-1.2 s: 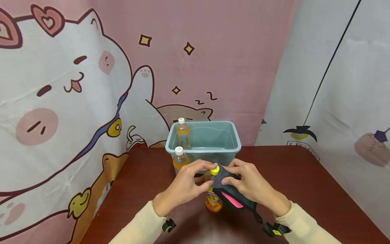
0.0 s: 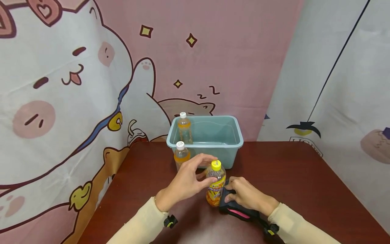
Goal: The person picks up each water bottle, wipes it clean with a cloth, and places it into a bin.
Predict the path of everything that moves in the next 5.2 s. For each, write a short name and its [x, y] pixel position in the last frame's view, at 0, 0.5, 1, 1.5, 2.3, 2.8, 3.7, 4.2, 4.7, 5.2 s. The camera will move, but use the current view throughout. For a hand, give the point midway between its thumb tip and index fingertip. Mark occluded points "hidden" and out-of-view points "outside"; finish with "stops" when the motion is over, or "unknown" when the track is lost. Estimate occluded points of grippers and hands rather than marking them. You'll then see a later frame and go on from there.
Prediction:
dark gray and pink cloth: [238, 206] [236, 202] [238, 191] [233, 183] [234, 185] [238, 195] [239, 208] [238, 208] [237, 201] [237, 191]
right hand: [227, 196] [227, 189] [230, 177] [225, 169] [227, 173] [230, 183] [228, 199] [227, 197] [227, 188] [229, 177]

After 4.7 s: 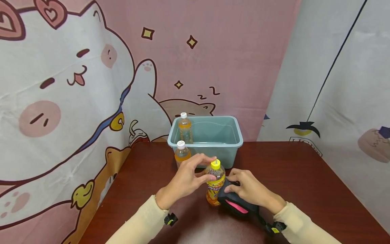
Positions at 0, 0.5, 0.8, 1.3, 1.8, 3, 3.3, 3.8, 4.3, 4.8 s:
dark gray and pink cloth: [236, 200] [236, 189] [232, 182] [233, 183] [239, 182] [236, 183] [231, 182] [234, 185] [236, 196] [237, 207]
right hand: [227, 187] [228, 175] [224, 170] [226, 169] [236, 166] [231, 168] [225, 168] [228, 173] [227, 188] [226, 199]

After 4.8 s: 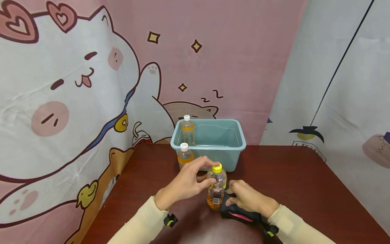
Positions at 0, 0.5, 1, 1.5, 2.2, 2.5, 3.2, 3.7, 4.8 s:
dark gray and pink cloth: [239, 209] [237, 206] [238, 195] [234, 185] [235, 185] [238, 188] [238, 208] [239, 210] [239, 198]
right hand: [228, 201] [227, 196] [229, 185] [228, 172] [227, 175] [231, 177] [230, 201] [228, 202] [230, 186]

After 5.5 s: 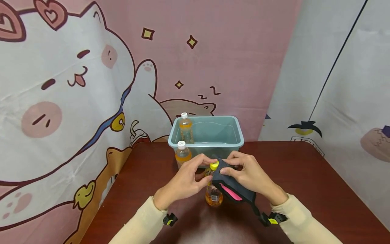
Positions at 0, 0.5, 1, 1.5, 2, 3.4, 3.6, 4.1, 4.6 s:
dark gray and pink cloth: [232, 182] [232, 183] [236, 188] [236, 200] [237, 207] [231, 183] [231, 183] [232, 183] [235, 190]
right hand: [224, 167] [225, 171] [229, 177] [227, 190] [230, 201] [224, 169] [223, 169] [225, 171] [228, 180]

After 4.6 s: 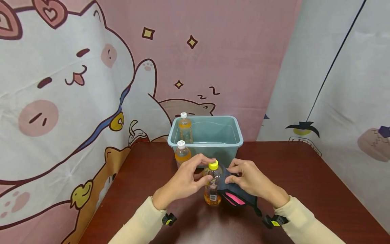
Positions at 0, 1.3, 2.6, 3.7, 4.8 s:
dark gray and pink cloth: [235, 189] [235, 199] [232, 183] [237, 178] [233, 185]
right hand: [228, 179] [226, 188] [225, 168] [235, 164] [230, 174]

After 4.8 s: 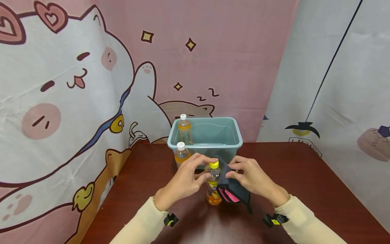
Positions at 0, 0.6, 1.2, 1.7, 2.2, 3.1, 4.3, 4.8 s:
dark gray and pink cloth: [232, 186] [235, 202] [235, 201] [233, 190] [228, 183] [229, 181] [236, 202] [237, 204]
right hand: [229, 175] [227, 194] [225, 191] [227, 178] [223, 166] [224, 168] [225, 192] [225, 195]

